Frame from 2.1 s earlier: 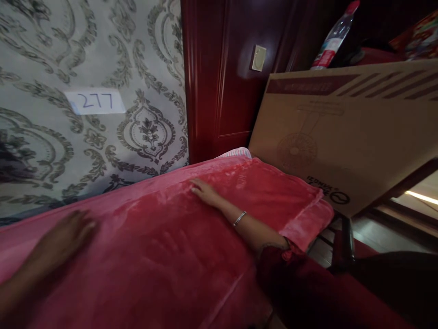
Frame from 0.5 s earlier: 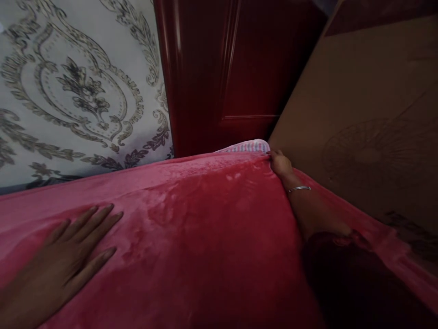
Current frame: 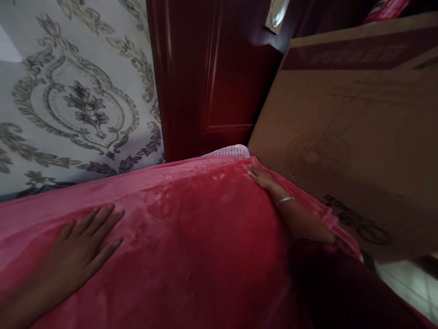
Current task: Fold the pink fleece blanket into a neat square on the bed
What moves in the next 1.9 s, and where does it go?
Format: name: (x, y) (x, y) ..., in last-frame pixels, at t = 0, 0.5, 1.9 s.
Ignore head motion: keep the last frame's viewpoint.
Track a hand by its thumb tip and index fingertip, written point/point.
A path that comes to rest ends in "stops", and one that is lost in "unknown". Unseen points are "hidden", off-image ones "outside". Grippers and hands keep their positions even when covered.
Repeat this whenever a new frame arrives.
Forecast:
pink fleece blanket: (188, 238) (188, 238) (133, 266)
left hand: (112, 238)/(119, 214) (118, 230)/(122, 210) outside/(206, 325)
right hand: (246, 173)/(246, 167) (288, 201)/(283, 191) (330, 231)/(316, 220)

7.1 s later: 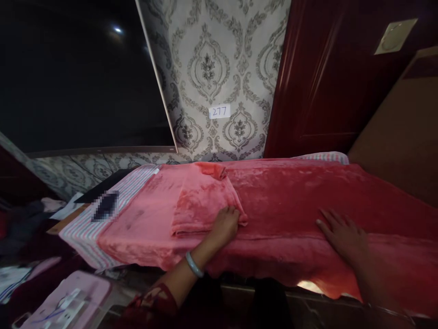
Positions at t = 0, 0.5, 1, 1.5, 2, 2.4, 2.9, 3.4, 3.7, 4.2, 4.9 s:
pink fleece blanket: (205, 201) (206, 200) (207, 205) (212, 203) (214, 203) (215, 197) (217, 198) (218, 194) (217, 197) (213, 198) (213, 200)
left hand: (235, 220)/(240, 218) (234, 224)/(239, 220) (233, 225)/(239, 221) (240, 226)/(246, 220) (243, 229)/(249, 224) (245, 227)/(250, 223) (229, 232)/(231, 217) (196, 229)/(192, 210) (179, 231)/(182, 212) (178, 230)/(180, 210) (177, 230)/(178, 210)

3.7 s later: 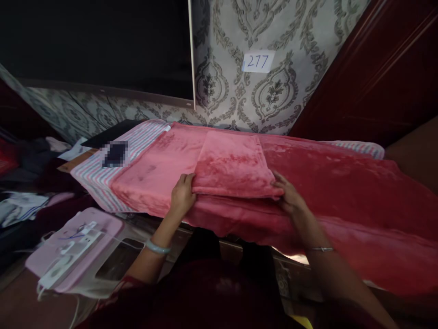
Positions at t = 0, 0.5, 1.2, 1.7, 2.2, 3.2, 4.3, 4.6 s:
pink fleece blanket: (234, 165) (229, 166) (227, 168) (226, 170) (226, 172) (228, 167) (235, 170) (235, 170)
left hand: (191, 191)/(195, 174) (189, 189)/(192, 170) (189, 189)/(190, 171) (188, 190)/(189, 173) (188, 192)/(194, 176) (191, 191)/(197, 176) (227, 136)/(223, 134) (231, 140)/(227, 135)
right hand: (268, 183)/(267, 171) (263, 189)/(258, 180) (255, 161)/(258, 150) (255, 151)/(259, 142) (253, 150)/(252, 140) (257, 182)/(261, 166) (254, 143)/(259, 134) (258, 149)/(255, 143)

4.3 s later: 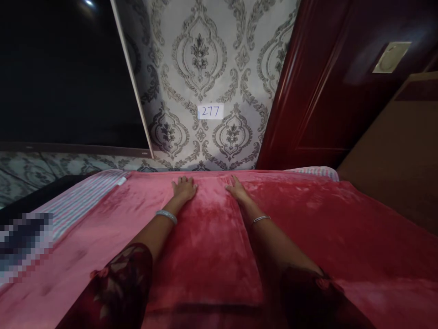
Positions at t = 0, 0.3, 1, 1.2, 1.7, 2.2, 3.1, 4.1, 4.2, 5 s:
left hand: (196, 185)/(192, 182) (201, 188)/(197, 181) (202, 188)/(198, 181) (202, 189)/(199, 181) (198, 187)/(193, 181) (186, 185)/(181, 181) (191, 184)/(187, 177) (193, 212)/(192, 198) (193, 229)/(193, 208) (196, 261)/(196, 234)
right hand: (227, 187)/(230, 176) (232, 193)/(228, 185) (233, 192)/(230, 184) (224, 183)/(227, 172) (213, 189)/(219, 183) (213, 189)/(218, 183) (211, 187)/(214, 180) (223, 219)/(226, 205) (211, 228)/(213, 212) (242, 249)/(245, 229)

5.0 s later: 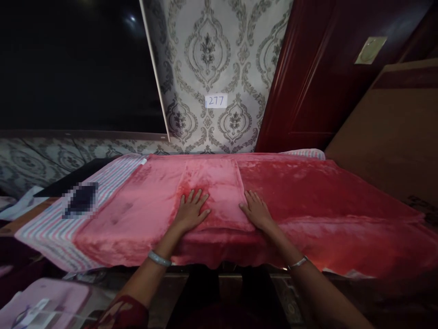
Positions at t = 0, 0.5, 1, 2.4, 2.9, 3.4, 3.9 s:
left hand: (208, 210)/(207, 195) (204, 178)/(204, 170) (201, 168)/(202, 167) (205, 165)/(202, 160) (211, 197)/(211, 185) (179, 198)/(175, 191) (181, 210)/(167, 202)
right hand: (241, 203)/(243, 191) (214, 177)/(214, 170) (215, 170)/(214, 168) (224, 167)/(229, 162) (219, 193)/(220, 182) (243, 197)/(242, 186) (213, 170)/(210, 162)

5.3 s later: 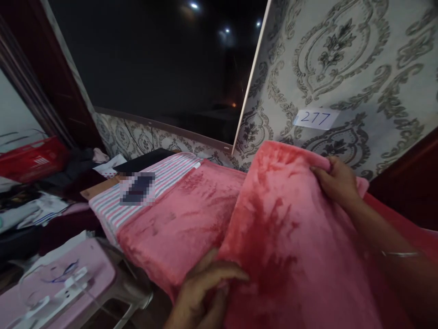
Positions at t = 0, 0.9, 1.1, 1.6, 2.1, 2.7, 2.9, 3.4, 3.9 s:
pink fleece blanket: (294, 238) (211, 225) (213, 218) (213, 218) (213, 218) (217, 221) (219, 222) (215, 227) (215, 227)
left hand: (231, 282)/(245, 279) (193, 245)/(196, 218) (220, 276)/(226, 243) (214, 262)/(221, 236) (249, 297)/(253, 264) (232, 298)/(250, 269) (244, 282)/(249, 267) (235, 301)/(239, 276) (206, 282)/(209, 253)
right hand: (312, 166)/(320, 170) (235, 187)/(239, 179) (237, 193)/(241, 185) (260, 220)/(259, 206) outside outside outside outside outside

